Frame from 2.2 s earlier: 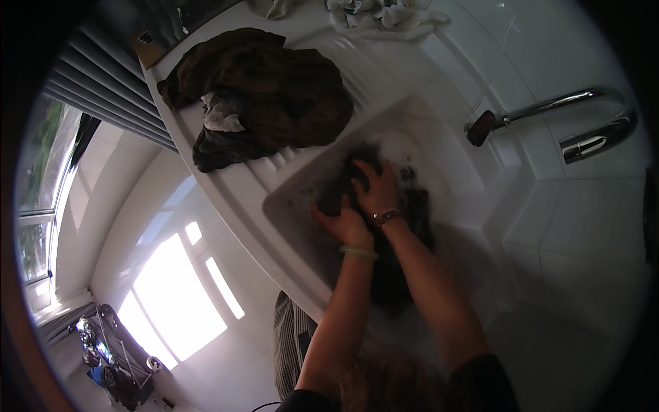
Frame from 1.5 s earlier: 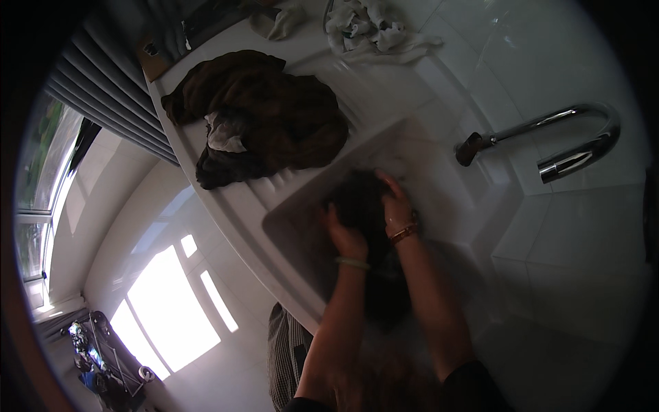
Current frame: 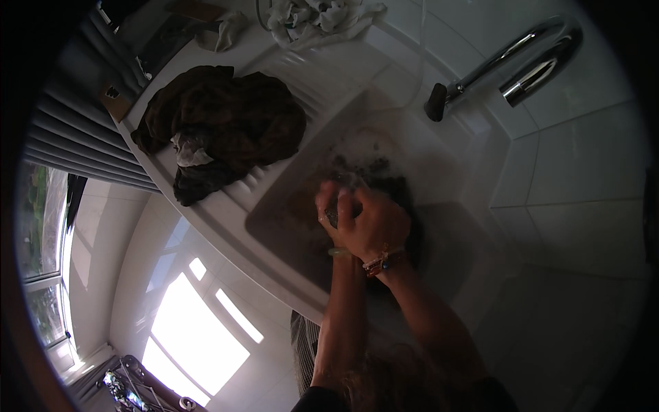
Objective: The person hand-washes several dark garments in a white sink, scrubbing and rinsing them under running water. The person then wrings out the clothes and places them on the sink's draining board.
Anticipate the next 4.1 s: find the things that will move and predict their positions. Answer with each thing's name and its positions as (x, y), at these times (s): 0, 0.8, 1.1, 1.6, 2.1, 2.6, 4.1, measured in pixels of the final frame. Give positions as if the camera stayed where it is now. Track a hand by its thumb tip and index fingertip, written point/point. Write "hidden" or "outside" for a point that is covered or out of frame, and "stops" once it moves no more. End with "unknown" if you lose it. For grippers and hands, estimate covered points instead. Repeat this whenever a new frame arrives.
dark olive-brown garment: (376, 196) (369, 201) (381, 208) (376, 210) (353, 184) (304, 255) (409, 254)
left hand: (324, 193)/(338, 192) (303, 195)/(334, 167) (319, 200)/(347, 181) (323, 191)/(345, 187) (372, 186)/(329, 151) (255, 237)/(256, 182) (375, 242)/(374, 219)
right hand: (346, 194)/(358, 203) (338, 259)/(339, 240) (332, 245)/(340, 240) (369, 161)/(374, 168) (367, 183)/(375, 114) (354, 247)/(358, 193) (479, 295)/(451, 239)

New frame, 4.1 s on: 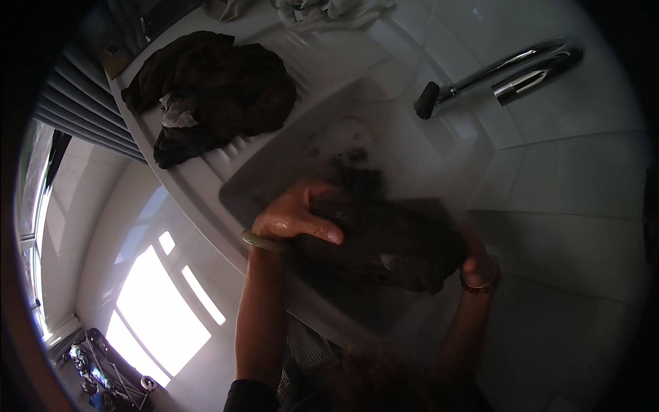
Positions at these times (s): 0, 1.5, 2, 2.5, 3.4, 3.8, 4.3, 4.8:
dark olive-brown garment: (381, 242) (339, 194) (344, 195) (345, 191) (330, 204) (350, 200) (339, 183) (342, 197)
left hand: (348, 224)/(348, 204) (316, 165)/(334, 168) (287, 169)/(321, 155) (319, 187)/(333, 175) (289, 176)/(314, 163) (306, 163)/(315, 167) (273, 157)/(285, 149) (304, 169)/(301, 158)
right hand: (449, 291)/(425, 233) (319, 199)/(332, 189) (360, 150)/(356, 141) (316, 197)/(320, 196) (299, 224)/(306, 206) (364, 126)/(367, 146) (345, 221)/(362, 204) (391, 210)/(393, 194)

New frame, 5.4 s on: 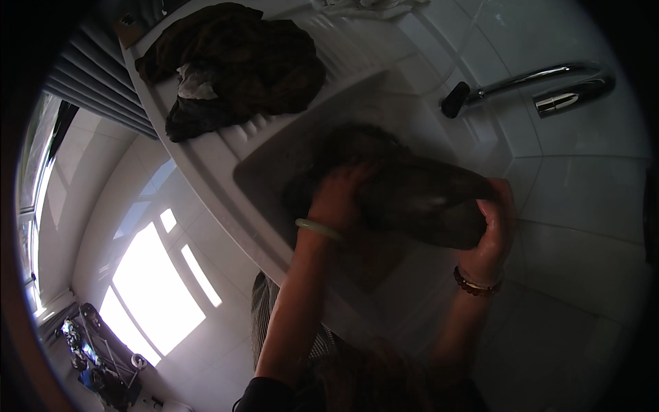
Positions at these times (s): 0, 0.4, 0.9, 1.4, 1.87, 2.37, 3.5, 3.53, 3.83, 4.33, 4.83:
dark olive-brown garment: (402, 196) (405, 211) (374, 175) (344, 185) (351, 170) (356, 177) (359, 181) (360, 182) (354, 187) (348, 177) (344, 179)
left hand: (351, 198)/(368, 161) (328, 179)/(342, 160) (315, 149)/(336, 143) (315, 167)/(279, 164) (314, 162)/(319, 156) (289, 151)/(333, 115) (329, 148)/(349, 145) (336, 151)/(354, 150) (332, 139)/(346, 148) (303, 155)/(291, 153) (293, 167)/(286, 161)
right hand: (482, 196)/(474, 187) (505, 267)/(516, 251) (418, 153)/(422, 122) (317, 144)/(342, 125) (368, 149)/(383, 131) (321, 240)/(319, 211) (326, 222)/(326, 203) (324, 223)/(327, 207) (358, 139)/(366, 146) (370, 118)/(371, 110) (331, 150)/(338, 132)

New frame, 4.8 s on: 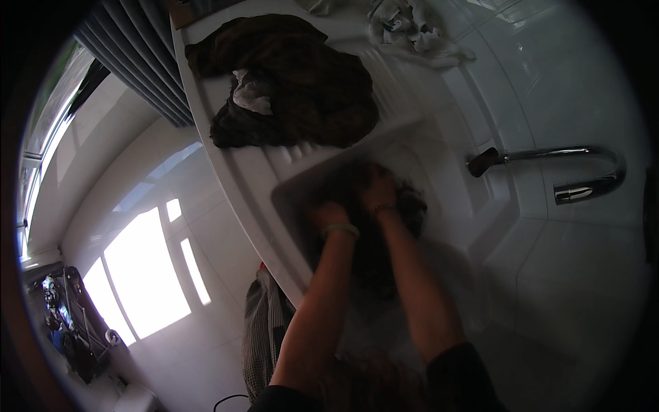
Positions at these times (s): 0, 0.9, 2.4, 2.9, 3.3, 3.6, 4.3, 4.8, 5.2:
dark olive-brown garment: (362, 211) (376, 225) (403, 222) (381, 223) (414, 224) (377, 233) (354, 217) (373, 216) (368, 228)
left hand: (318, 192)/(311, 183) (330, 189)/(381, 166) (425, 238)/(420, 200) (379, 221)/(363, 166) (400, 304)/(398, 253) (362, 240)/(371, 230) (333, 190)/(305, 183) (334, 178)/(359, 172) (345, 183)/(375, 170)
right hand: (355, 181)/(364, 165) (327, 260)/(363, 251) (423, 248)/(469, 185) (433, 246)/(442, 227) (441, 186)/(438, 171) (388, 176)/(387, 168) (341, 189)/(350, 170) (382, 234)/(392, 216) (337, 285)/(350, 249)

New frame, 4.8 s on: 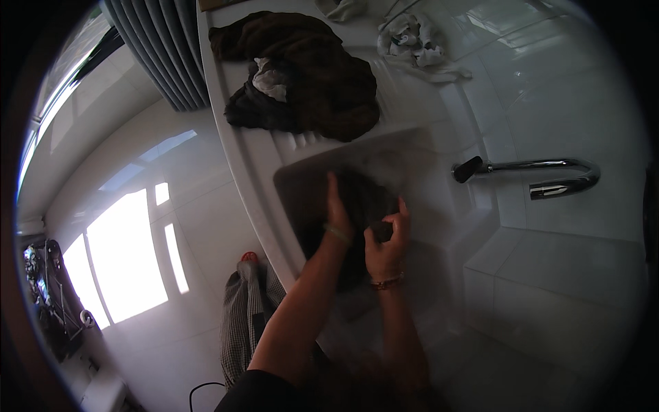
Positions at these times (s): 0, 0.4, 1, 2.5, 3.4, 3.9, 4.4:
dark olive-brown garment: (362, 211) (360, 217) (365, 218) (379, 219) (352, 208) (363, 211) (359, 215)
left hand: (329, 172)/(352, 170) (342, 174)/(370, 167) (359, 194)/(363, 194) (356, 186)/(373, 187) (327, 182)/(313, 191) (335, 172)/(366, 174) (341, 182)/(370, 189)
right hand: (370, 228)/(382, 211) (326, 269)/(343, 233) (371, 201)/(377, 203) (404, 164)/(396, 176) (347, 173)/(359, 166) (359, 247)/(355, 226) (340, 230)/(354, 221)

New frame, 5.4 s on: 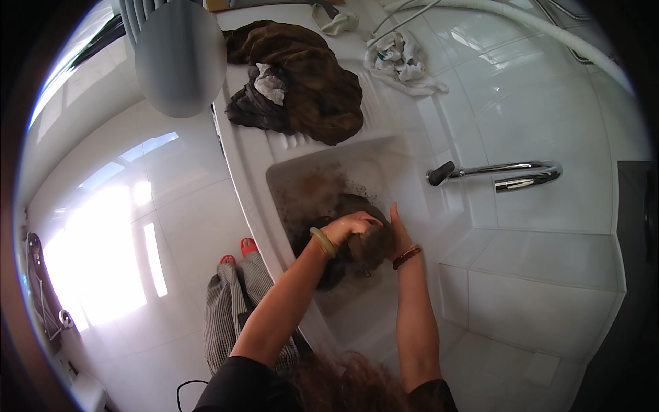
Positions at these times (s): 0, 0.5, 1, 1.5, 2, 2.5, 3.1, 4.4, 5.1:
dark olive-brown garment: (362, 242) (373, 212) (341, 207) (334, 216) (348, 221) (345, 217) (345, 216) (349, 217) (368, 215)
left hand: (370, 225)/(382, 224) (390, 306)/(376, 297) (375, 240)/(367, 240) (317, 175)/(323, 178) (324, 176)/(336, 166) (347, 183)/(347, 197) (324, 181)/(343, 175) (342, 181)/(342, 165) (356, 190)/(365, 190)
right hand: (394, 200)/(361, 215) (387, 215)/(384, 195) (347, 203)/(368, 192) (344, 205)/(337, 190) (342, 269)/(334, 250) (337, 215)/(346, 214) (359, 208)/(366, 193) (328, 250)/(332, 237) (385, 169)/(380, 177)

